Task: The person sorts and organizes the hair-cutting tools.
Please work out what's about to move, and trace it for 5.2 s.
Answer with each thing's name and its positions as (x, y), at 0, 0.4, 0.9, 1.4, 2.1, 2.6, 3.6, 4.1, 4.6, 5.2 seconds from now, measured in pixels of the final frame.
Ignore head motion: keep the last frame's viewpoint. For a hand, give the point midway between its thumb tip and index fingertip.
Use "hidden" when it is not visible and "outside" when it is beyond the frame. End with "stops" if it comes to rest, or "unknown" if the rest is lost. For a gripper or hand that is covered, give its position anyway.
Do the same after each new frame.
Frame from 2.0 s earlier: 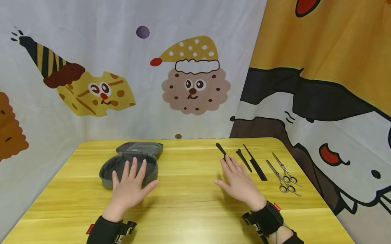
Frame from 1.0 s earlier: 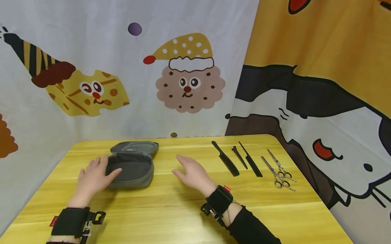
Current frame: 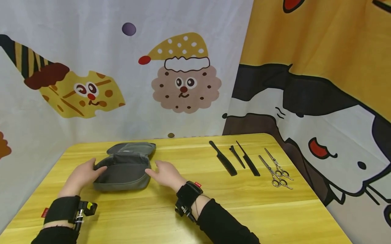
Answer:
gray zippered tool case: (124, 166) (123, 167) (125, 169) (141, 165) (178, 166) (188, 170) (191, 175) (191, 174) (190, 171) (190, 169)
left hand: (100, 164) (97, 168) (98, 170) (113, 170) (150, 170) (161, 174) (167, 178) (167, 176) (167, 173) (167, 171)
right hand: (150, 166) (142, 171) (148, 174) (167, 169) (205, 169) (215, 174) (215, 178) (215, 178) (213, 174) (213, 172)

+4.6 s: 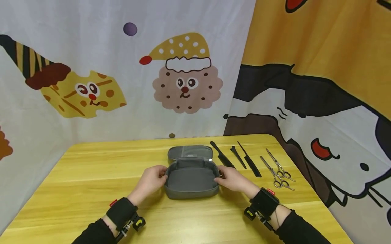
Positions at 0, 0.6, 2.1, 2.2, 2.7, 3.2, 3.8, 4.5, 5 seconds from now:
left hand: (168, 174) (168, 171) (166, 169) (167, 171) (177, 174) (188, 178) (195, 180) (201, 183) (200, 183)
right hand: (215, 175) (214, 173) (249, 159) (253, 159) (268, 160) (272, 166) (272, 172) stops

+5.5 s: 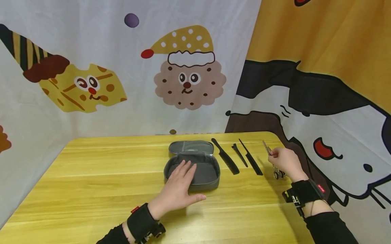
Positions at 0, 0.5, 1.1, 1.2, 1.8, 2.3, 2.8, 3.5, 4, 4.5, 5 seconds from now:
silver thinning scissors: (273, 159) (259, 141) (239, 132) (237, 132) (221, 140) (215, 143) (210, 146) (208, 146) (204, 146) (200, 145) (192, 144)
right hand: (272, 157) (262, 138) (242, 131) (240, 130) (224, 138) (220, 141) (218, 143) (215, 143) (214, 145) (217, 146) (219, 142)

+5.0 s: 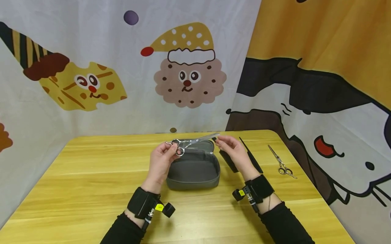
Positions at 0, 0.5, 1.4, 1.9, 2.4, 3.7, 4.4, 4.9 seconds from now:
silver thinning scissors: (192, 142) (182, 141) (169, 143) (167, 143) (164, 143) (162, 141) (158, 137) (160, 135)
left hand: (176, 148) (167, 148) (156, 149) (154, 148) (151, 148) (149, 145) (145, 139) (147, 137)
right hand: (219, 140) (220, 141) (217, 145) (215, 147) (213, 148) (215, 147) (216, 143) (215, 143)

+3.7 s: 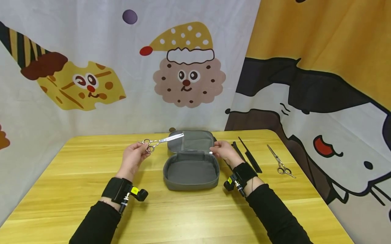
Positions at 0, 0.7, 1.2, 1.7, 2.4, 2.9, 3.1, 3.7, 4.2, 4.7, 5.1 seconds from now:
silver thinning scissors: (161, 141) (157, 136) (159, 134) (160, 134) (166, 132) (172, 132) (173, 132) (177, 132) (181, 132) (184, 133) (185, 133)
left hand: (148, 145) (144, 139) (146, 137) (146, 134) (151, 133) (158, 133) (160, 132) (163, 132) (167, 132) (171, 132) (173, 132)

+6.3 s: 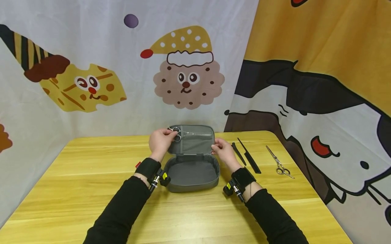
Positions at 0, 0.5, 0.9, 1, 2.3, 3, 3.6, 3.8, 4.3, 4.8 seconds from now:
silver thinning scissors: (188, 134) (187, 134) (188, 135) (188, 135) (188, 135) (188, 134) (188, 134) (187, 135) (188, 138) (189, 141)
left hand: (176, 133) (174, 133) (162, 132) (162, 135) (167, 148) (168, 147) (168, 148) (168, 148) (169, 149) (170, 150)

